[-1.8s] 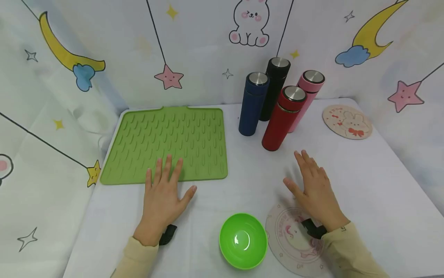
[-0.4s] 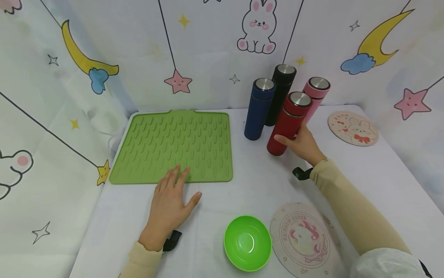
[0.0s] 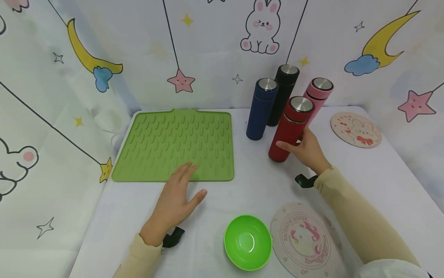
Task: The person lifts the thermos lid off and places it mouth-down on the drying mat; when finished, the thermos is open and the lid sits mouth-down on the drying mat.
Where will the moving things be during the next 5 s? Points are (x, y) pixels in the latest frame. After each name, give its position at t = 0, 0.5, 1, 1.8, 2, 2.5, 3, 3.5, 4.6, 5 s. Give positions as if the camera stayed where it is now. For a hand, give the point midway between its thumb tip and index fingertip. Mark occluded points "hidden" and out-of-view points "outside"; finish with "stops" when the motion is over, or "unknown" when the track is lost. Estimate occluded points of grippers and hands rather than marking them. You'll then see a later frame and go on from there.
red thermos body: (287, 136) (262, 167) (256, 180) (255, 175) (255, 184) (253, 177) (253, 190) (256, 191) (268, 177) (272, 174)
red thermos lid with steel top: (300, 108) (263, 148) (255, 180) (252, 175) (253, 188) (249, 176) (250, 195) (251, 196) (252, 176) (235, 167)
left hand: (203, 179) (255, 154) (263, 182) (255, 176) (254, 186) (254, 177) (259, 199) (260, 200) (259, 178) (242, 171)
right hand: (284, 131) (258, 165) (253, 181) (253, 178) (252, 187) (253, 178) (252, 194) (253, 195) (257, 177) (264, 176)

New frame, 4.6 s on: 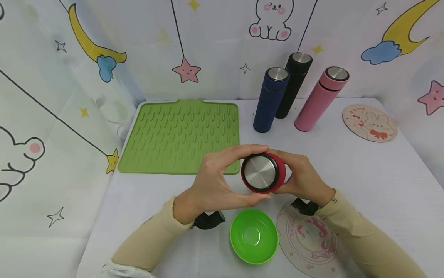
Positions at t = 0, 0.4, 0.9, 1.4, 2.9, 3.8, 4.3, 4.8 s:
red thermos body: (276, 171) (280, 168) (294, 166) (322, 161) (405, 159) (420, 164) stops
red thermos lid with steel top: (262, 172) (244, 163) (209, 158) (179, 154) (135, 156) stops
left hand: (268, 174) (250, 166) (213, 160) (182, 154) (137, 155) (137, 155) (135, 150) (168, 154)
right hand: (265, 172) (272, 171) (287, 167) (316, 162) (405, 153) (434, 159) (425, 188) (380, 177)

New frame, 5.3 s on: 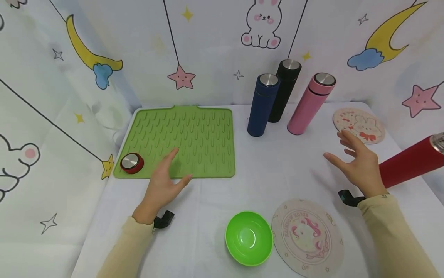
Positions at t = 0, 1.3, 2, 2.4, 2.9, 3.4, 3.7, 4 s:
pink thermos body: (306, 109) (306, 109) (302, 124) (282, 146) (264, 170) (255, 182) (254, 184) (255, 174)
pink thermos lid with steel top: (323, 83) (323, 83) (316, 99) (291, 125) (263, 158) (252, 185) (251, 187) (251, 174)
left hand: (185, 163) (205, 173) (208, 172) (223, 165) (253, 166) (261, 184) (261, 186) (262, 175)
right hand: (336, 142) (307, 110) (301, 126) (281, 150) (262, 170) (255, 183) (256, 183) (259, 173)

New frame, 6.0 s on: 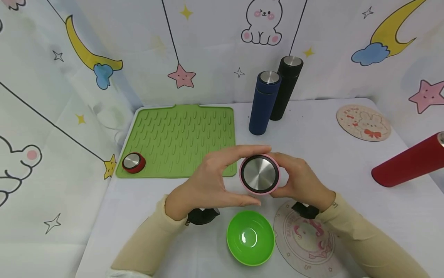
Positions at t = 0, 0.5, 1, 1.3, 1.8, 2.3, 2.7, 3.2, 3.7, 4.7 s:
pink thermos body: (261, 174) (262, 193) (262, 183) (263, 178) (263, 170) (265, 169) (273, 170) (277, 170) (287, 162) (326, 138)
pink thermos lid with steel top: (259, 175) (261, 206) (260, 187) (260, 180) (260, 168) (259, 166) (244, 164) (222, 162) (195, 159) (167, 157)
left hand: (266, 179) (272, 208) (270, 189) (269, 181) (269, 169) (269, 166) (254, 165) (231, 163) (201, 158) (172, 155)
right hand: (263, 177) (258, 190) (261, 185) (262, 179) (264, 173) (264, 173) (268, 175) (273, 176) (285, 170) (324, 143)

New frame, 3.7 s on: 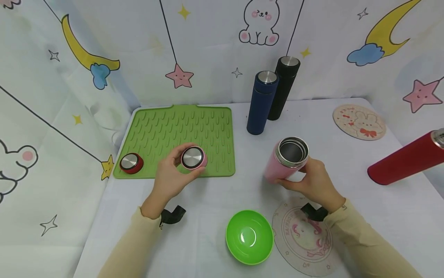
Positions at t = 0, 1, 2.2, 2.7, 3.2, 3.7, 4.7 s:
pink thermos body: (285, 161) (323, 137) (366, 128) (371, 126) stops
pink thermos lid with steel top: (194, 158) (165, 157) (161, 159) stops
left hand: (200, 158) (170, 155) (164, 155) (164, 156) (164, 156) (166, 153) (205, 168)
right hand: (283, 169) (321, 142) (363, 129) (370, 127) (371, 129) (368, 141) (293, 130)

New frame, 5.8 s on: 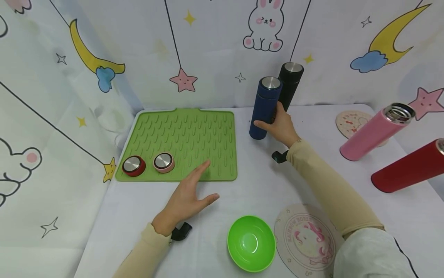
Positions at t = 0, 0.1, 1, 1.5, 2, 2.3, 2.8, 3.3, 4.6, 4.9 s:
navy blue thermos body: (263, 115) (263, 115) (269, 129) (267, 151) (262, 171) (259, 175) (264, 185) (267, 181) (265, 192) (268, 176)
navy blue thermos lid with steel top: (270, 86) (270, 86) (277, 103) (274, 130) (264, 156) (257, 172) (253, 195) (253, 190) (259, 207) (257, 189)
right hand: (265, 112) (265, 111) (270, 125) (269, 150) (261, 171) (256, 178) (257, 187) (261, 183) (258, 192) (261, 179)

